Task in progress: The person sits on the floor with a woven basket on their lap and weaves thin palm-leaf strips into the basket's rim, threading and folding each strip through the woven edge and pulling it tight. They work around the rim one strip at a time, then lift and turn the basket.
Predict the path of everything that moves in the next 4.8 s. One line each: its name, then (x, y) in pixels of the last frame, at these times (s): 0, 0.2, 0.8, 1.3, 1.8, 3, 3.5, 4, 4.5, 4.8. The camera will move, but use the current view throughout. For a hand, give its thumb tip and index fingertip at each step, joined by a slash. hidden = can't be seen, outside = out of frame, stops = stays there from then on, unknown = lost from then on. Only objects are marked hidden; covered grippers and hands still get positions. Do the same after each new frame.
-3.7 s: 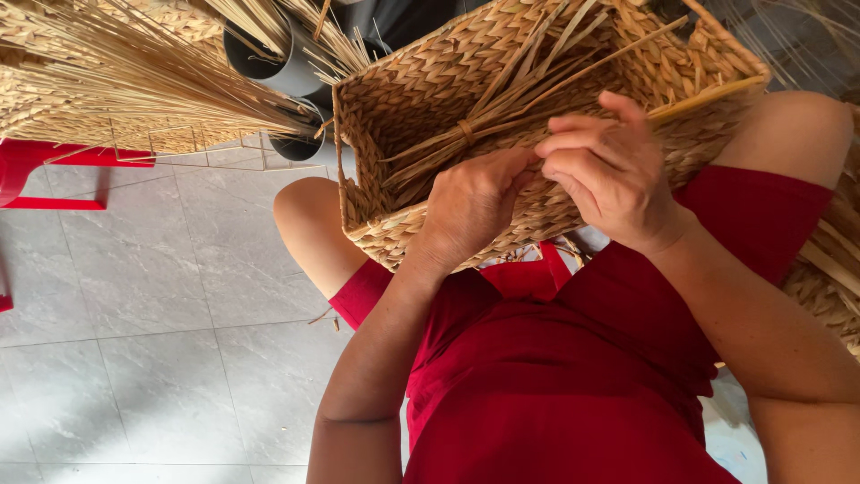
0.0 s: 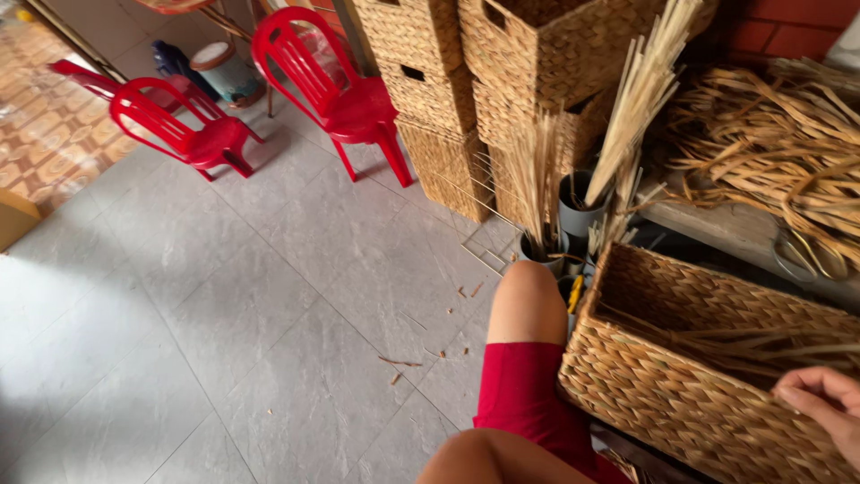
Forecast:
rectangular woven basket: (726, 363) (750, 379) (778, 389) (787, 401) (789, 412) (757, 416) (770, 414) (764, 414) (763, 420) (765, 422)
pale palm-leaf strip: hidden hidden (838, 349) (828, 377) (842, 335) outside outside outside stops
left hand: outside (754, 472)/(786, 458) (725, 375)/(734, 370) (724, 374)/(736, 375) (769, 350)/(790, 336) (706, 357)/(719, 344) (738, 437)/(751, 425) (729, 431)/(755, 437) (762, 456)/(758, 448) (755, 458)/(755, 448)
right hand: (759, 365)/(754, 359) (787, 398)/(784, 391) (772, 432)/(780, 433) (759, 437)/(771, 439) (776, 438)/(786, 431) outside outside outside outside outside/(792, 479)

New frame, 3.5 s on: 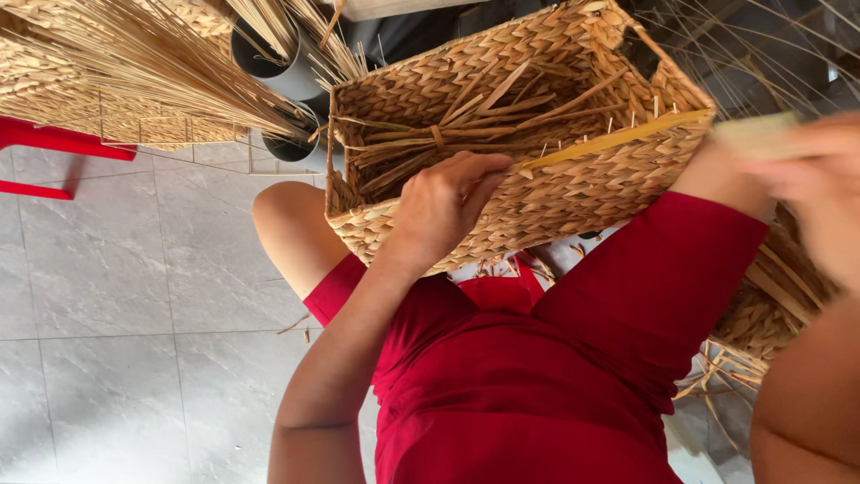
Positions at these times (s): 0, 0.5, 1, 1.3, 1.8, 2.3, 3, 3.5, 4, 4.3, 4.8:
rectangular woven basket: (511, 137) (511, 138) (513, 144) (516, 144) (517, 146) (518, 147) (514, 155) (513, 157) (511, 176) (511, 186) (515, 184)
pale palm-leaf strip: (759, 134) (677, 161) (674, 164) (675, 162) (671, 166) (667, 166) (564, 71) (565, 79) (571, 121) (549, 132) (532, 135)
left hand: (500, 180)/(504, 160) (496, 178)/(516, 165) (528, 178)/(523, 172) (525, 184)/(520, 175) (528, 184)/(518, 174) (529, 180)/(523, 174) (534, 184)/(525, 178) (530, 191)/(522, 187) (525, 214)/(523, 207) (527, 219)/(520, 211) (528, 221)/(517, 213)
right hand: (720, 152)/(724, 132) (597, 171)/(594, 156) (597, 179)/(599, 164) (544, 200)/(554, 181) (544, 192)/(548, 171) (573, 194)/(562, 179) (589, 6)/(576, 11) unknown

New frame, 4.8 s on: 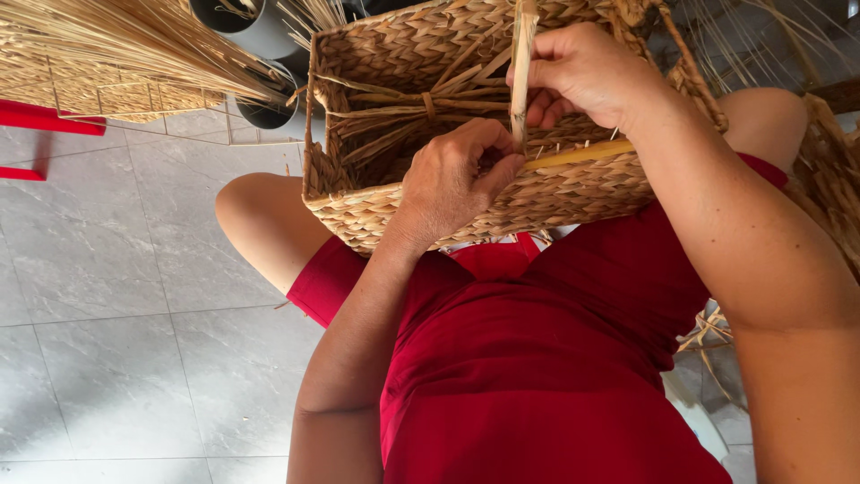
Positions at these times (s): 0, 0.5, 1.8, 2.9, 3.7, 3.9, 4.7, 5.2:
pale palm-leaf strip: (523, 60) (525, 71) (497, 77) (627, 269) hidden hidden (557, 59) (551, 64)
left hand: (519, 163)/(507, 155) (524, 164)/(509, 160) (512, 158)/(501, 151) (510, 149)/(497, 149) (524, 155)/(514, 148) (521, 145)/(512, 146) (532, 164)/(519, 149) (524, 169)/(511, 150)
right hand: (517, 71)/(510, 83) (519, 79)/(513, 93) (522, 124)/(519, 107) (550, 223)/(549, 213) unknown

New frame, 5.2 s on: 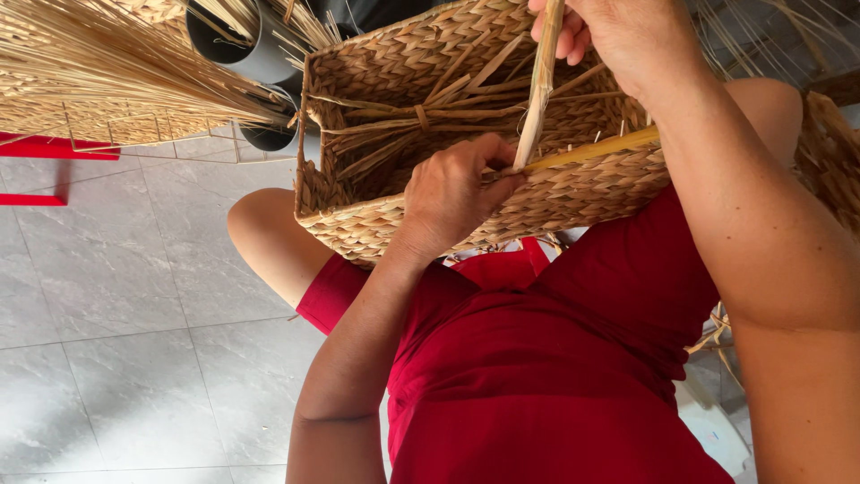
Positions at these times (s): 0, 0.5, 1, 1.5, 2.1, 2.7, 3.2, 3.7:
pale palm-leaf strip: (543, 74) (534, 75) (525, 82) (518, 85) (495, 87) (507, 101) (575, 319) (663, 294)
left hand: (522, 182)/(508, 162) (510, 173)/(504, 161) (505, 169)/(499, 157) (507, 169)/(503, 159) (506, 162)/(503, 161) (502, 158)/(501, 164) (510, 156)/(501, 165) (512, 167)/(506, 157)
right hand: outside/(538, 5) outside/(535, 27) (530, 64)/(518, 79) (522, 95)/(515, 110) (539, 121)/(536, 104) (526, 175)/(533, 177) (569, 246)/(559, 226) (617, 287)/(609, 269)

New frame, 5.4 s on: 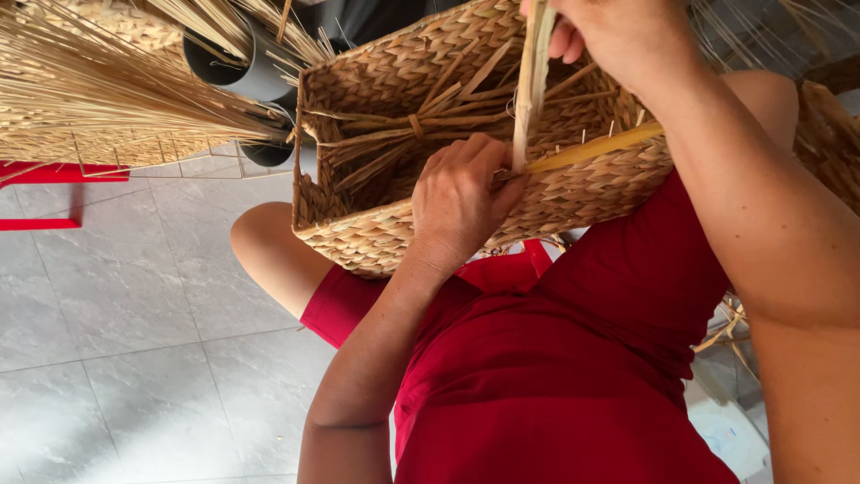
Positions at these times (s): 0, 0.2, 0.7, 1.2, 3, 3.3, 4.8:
pale palm-leaf strip: (532, 74) (524, 82) (507, 109) (516, 151) hidden (546, 55) (526, 116)
left hand: (523, 180)/(509, 165) (521, 182)/(498, 162) (516, 175)/(504, 162) (515, 167)/(505, 161) (529, 165)/(523, 158) (529, 162)/(534, 157) (518, 162)/(513, 165)
right hand: outside/(533, 4) (526, 7)/(514, 29) (518, 78)/(515, 78) (528, 227)/(541, 224) unknown

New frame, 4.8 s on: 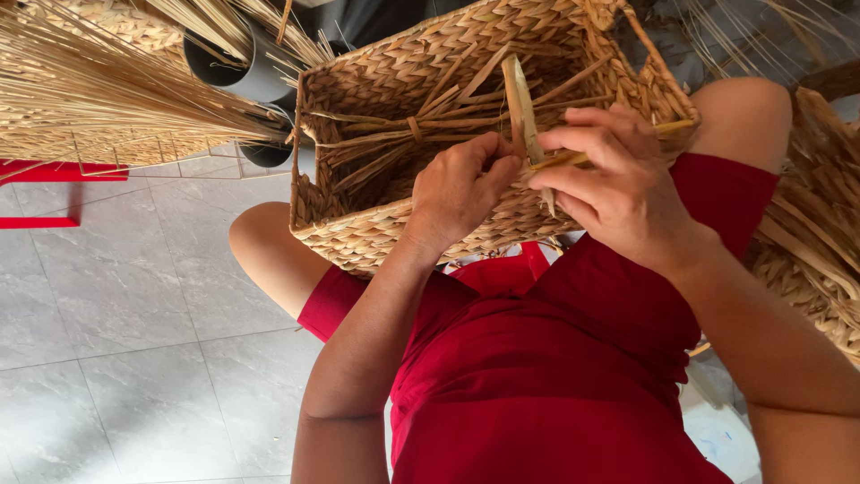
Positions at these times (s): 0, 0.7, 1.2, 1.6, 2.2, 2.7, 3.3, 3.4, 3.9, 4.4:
pale palm-leaf strip: (521, 114) (573, 268) (676, 294) (632, 77) (576, 79) (545, 80) (531, 116) (533, 116) (601, 234) (634, 304)
left hand: (514, 161)/(509, 164) (517, 155)/(509, 166) (519, 180)/(522, 164) (520, 176)/(533, 164) (536, 179)/(524, 166) (534, 185)/(520, 166) (534, 173)/(520, 161) (534, 168)/(521, 160) stops
right hand: (552, 195)/(546, 185) (552, 212)/(540, 202) (607, 261)/(601, 255) (558, 121)/(549, 119) unknown

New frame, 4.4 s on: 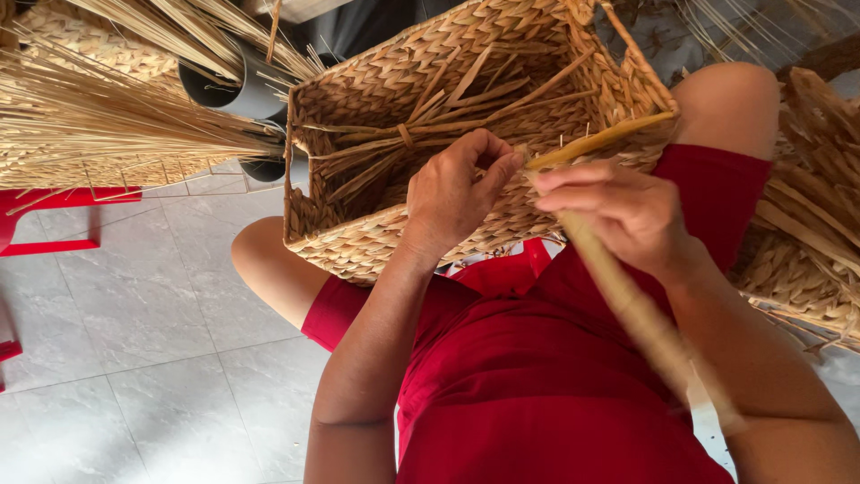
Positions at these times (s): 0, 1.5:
pale palm-leaf strip: (625, 296) (551, 67)
left hand: (519, 158)/(503, 156) (550, 170)/(534, 157)
right hand: (566, 208)/(552, 200) outside/(548, 15)

